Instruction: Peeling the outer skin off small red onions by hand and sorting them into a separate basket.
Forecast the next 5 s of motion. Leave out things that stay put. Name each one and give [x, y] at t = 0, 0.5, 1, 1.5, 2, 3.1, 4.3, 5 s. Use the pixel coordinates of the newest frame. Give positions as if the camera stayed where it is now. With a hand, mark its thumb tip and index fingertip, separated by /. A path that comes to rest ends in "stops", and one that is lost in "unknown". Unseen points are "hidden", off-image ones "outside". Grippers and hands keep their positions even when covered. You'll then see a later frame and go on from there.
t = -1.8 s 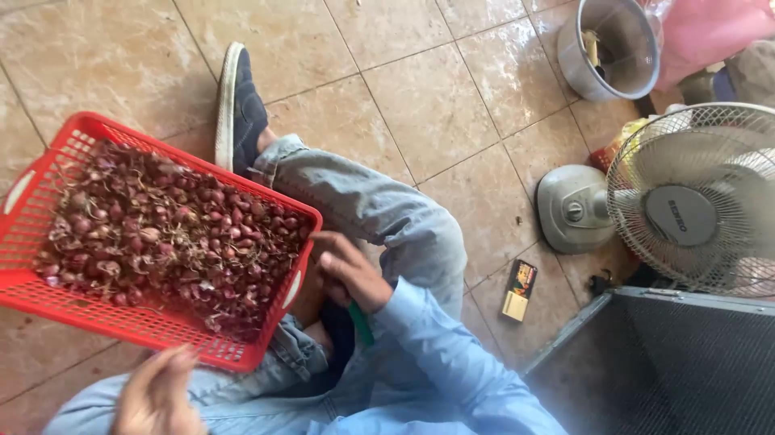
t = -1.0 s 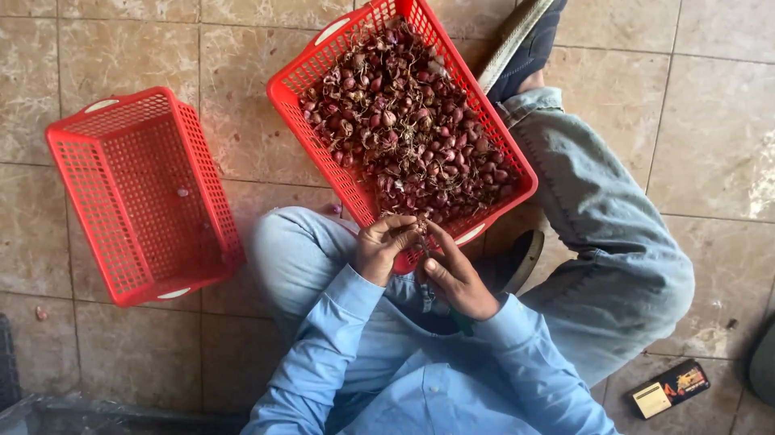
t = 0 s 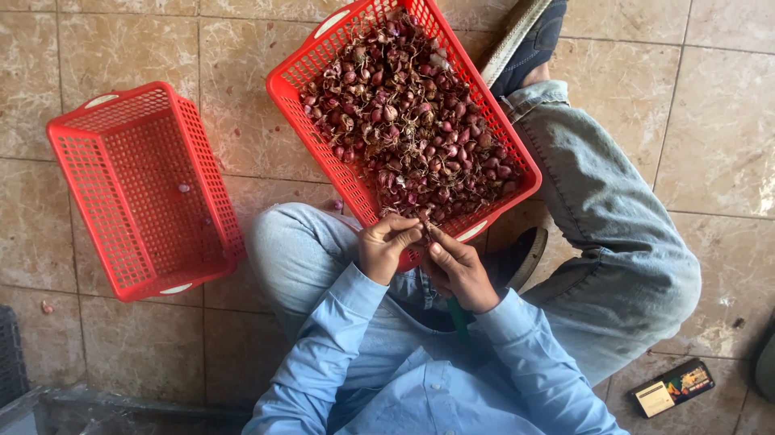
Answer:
green-handled knife: [453, 303] [452, 305] [461, 298] [444, 311] [439, 316] [447, 307] [450, 309] [448, 314]
small red onion: [423, 226] [421, 226] [408, 223] [411, 229] [415, 238] [411, 234] [399, 236] [405, 240]
left hand: [420, 232]/[417, 222] [422, 235]/[419, 219] [405, 231]/[400, 216] [411, 239]/[411, 226] [413, 244]/[411, 233] [405, 243]/[409, 228] [401, 252]/[401, 221] [403, 256]/[405, 222]
right hand: [438, 248]/[428, 223] [434, 251]/[427, 224] [458, 239]/[454, 210] [427, 258]/[417, 227] [423, 256]/[416, 234] [436, 252]/[428, 221] [425, 257]/[406, 229] [423, 261]/[406, 231]

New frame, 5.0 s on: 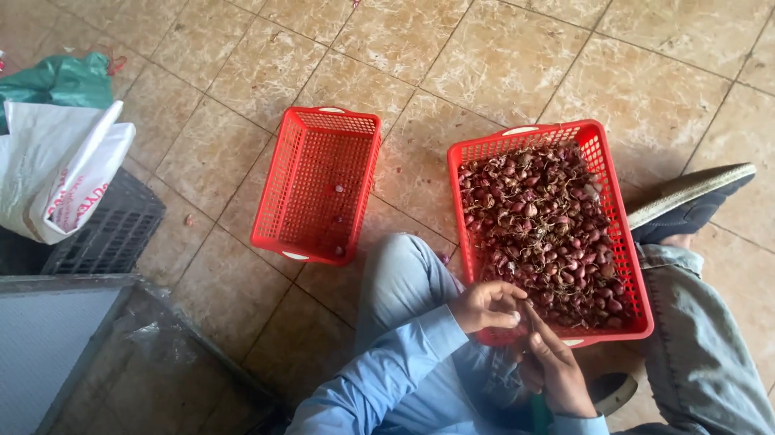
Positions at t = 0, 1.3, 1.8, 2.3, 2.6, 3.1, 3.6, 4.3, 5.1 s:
green-handled knife: [536, 399] outside outside [673, 392] [538, 410] [538, 392] [545, 396] [541, 390] [545, 395]
small red onion: [519, 311] [520, 334] [531, 333] [535, 301] [539, 308] [533, 304] [543, 305] [536, 304] [545, 308]
left hand: [510, 324]/[524, 296] [514, 340]/[523, 333] [518, 337]/[525, 327] [520, 306]/[519, 294] [524, 310]/[522, 299] [521, 310]/[518, 295] stops
right hand: [534, 335]/[525, 303] outside outside [689, 318]/[714, 278] [542, 354]/[552, 315] [549, 333]/[548, 301] [539, 339]/[545, 301] [553, 333]/[552, 302] [546, 342]/[548, 301]

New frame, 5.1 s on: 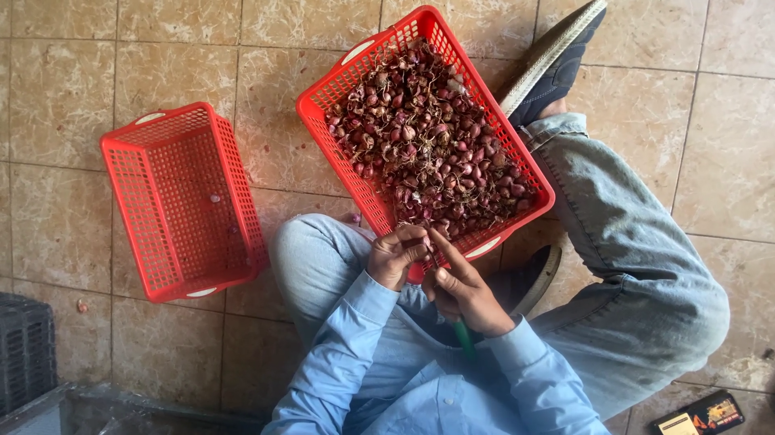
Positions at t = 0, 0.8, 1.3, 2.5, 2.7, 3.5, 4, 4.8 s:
smaller, nearly empty red basket: [184, 203] [184, 203] [184, 203] [208, 199] [226, 175] [233, 181] stops
small red onion: [426, 243] [421, 241] [234, 210] [204, 181] stops
left hand: [425, 247]/[421, 232] [416, 243]/[418, 230] [252, 214]/[227, 202] [285, 205]/[269, 199] [304, 205]/[286, 215] [387, 183]/[394, 176] [425, 229]/[422, 225] [434, 247]/[431, 234]
right hand: [442, 272]/[435, 230] [447, 262]/[440, 228] [461, 251]/[463, 226] [456, 253]/[456, 230] [459, 255]/[456, 232] [460, 258]/[454, 232] [452, 270]/[444, 234] [453, 264]/[443, 236]

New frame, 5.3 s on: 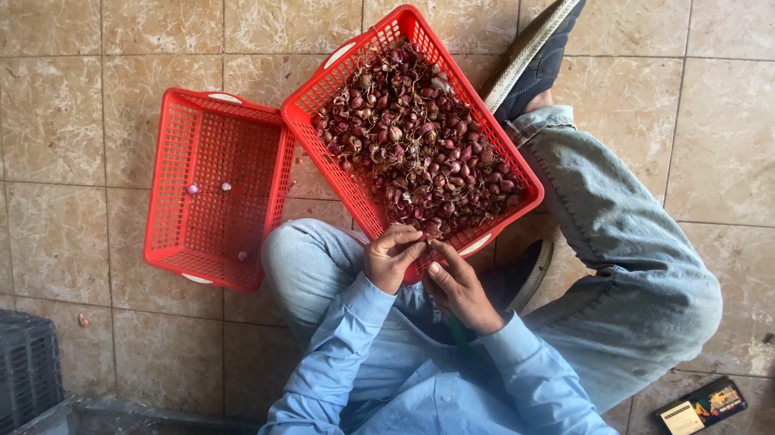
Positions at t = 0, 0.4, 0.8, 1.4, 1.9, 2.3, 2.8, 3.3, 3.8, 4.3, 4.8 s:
right hand: [435, 266]/[429, 241] [437, 261]/[425, 245] [434, 263]/[425, 247] [433, 261]/[426, 249] [446, 250]/[437, 246] [438, 257]/[435, 248] [442, 259]/[441, 230] [434, 263]/[431, 244] [444, 259]/[441, 227] [437, 269]/[428, 231] [440, 265]/[428, 230]

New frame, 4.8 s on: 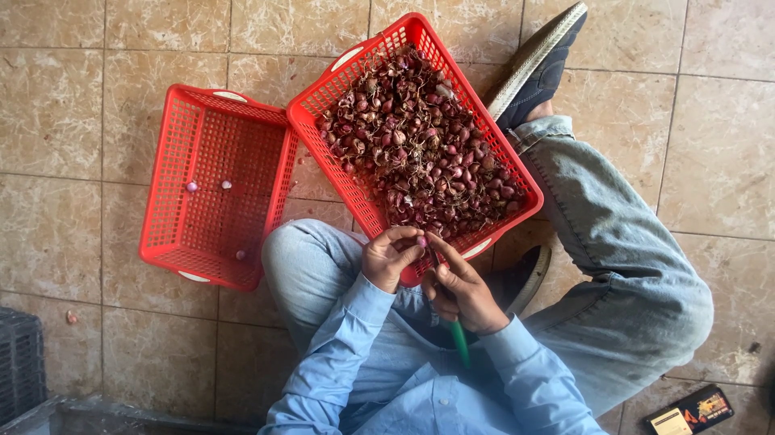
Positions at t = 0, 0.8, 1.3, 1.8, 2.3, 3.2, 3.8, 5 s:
small red onion: [421, 240] [421, 242] [421, 241] [420, 240] [421, 240] [320, 225] [252, 215] [252, 215]
left hand: [422, 249]/[415, 232] [423, 250]/[414, 238] [423, 249]/[414, 240] [418, 248]/[412, 237] [418, 247]/[413, 232] [293, 187]/[285, 177] [357, 163]/[357, 158] [430, 250]/[426, 238]
right hand: [442, 267]/[430, 232] [441, 266]/[429, 235] [436, 267]/[426, 236] [438, 262]/[429, 232] [445, 261]/[438, 229] [449, 259]/[448, 238] [438, 263]/[437, 240] [445, 267]/[434, 233]

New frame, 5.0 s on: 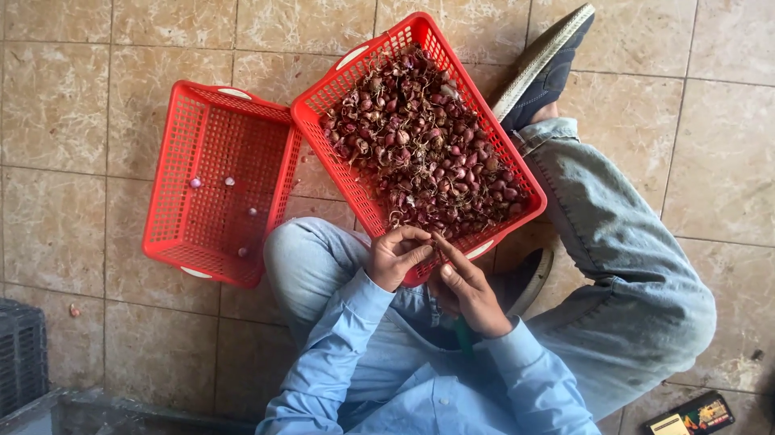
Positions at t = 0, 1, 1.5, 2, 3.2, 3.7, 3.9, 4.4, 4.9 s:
left hand: [431, 252]/[427, 240] [434, 251]/[429, 244] [432, 246]/[429, 231] [423, 247]/[419, 233] [416, 242]/[415, 228] [419, 241]/[420, 233] [423, 243]/[422, 237] [431, 253]/[425, 240] [426, 250]/[420, 234]
right hand: [446, 269]/[436, 235] [449, 261]/[437, 233] [440, 259]/[446, 229] [458, 254]/[454, 231] [451, 261]/[443, 231] [439, 269]/[433, 229] [437, 270]/[431, 231] [443, 264]/[432, 233] [436, 275]/[430, 236]

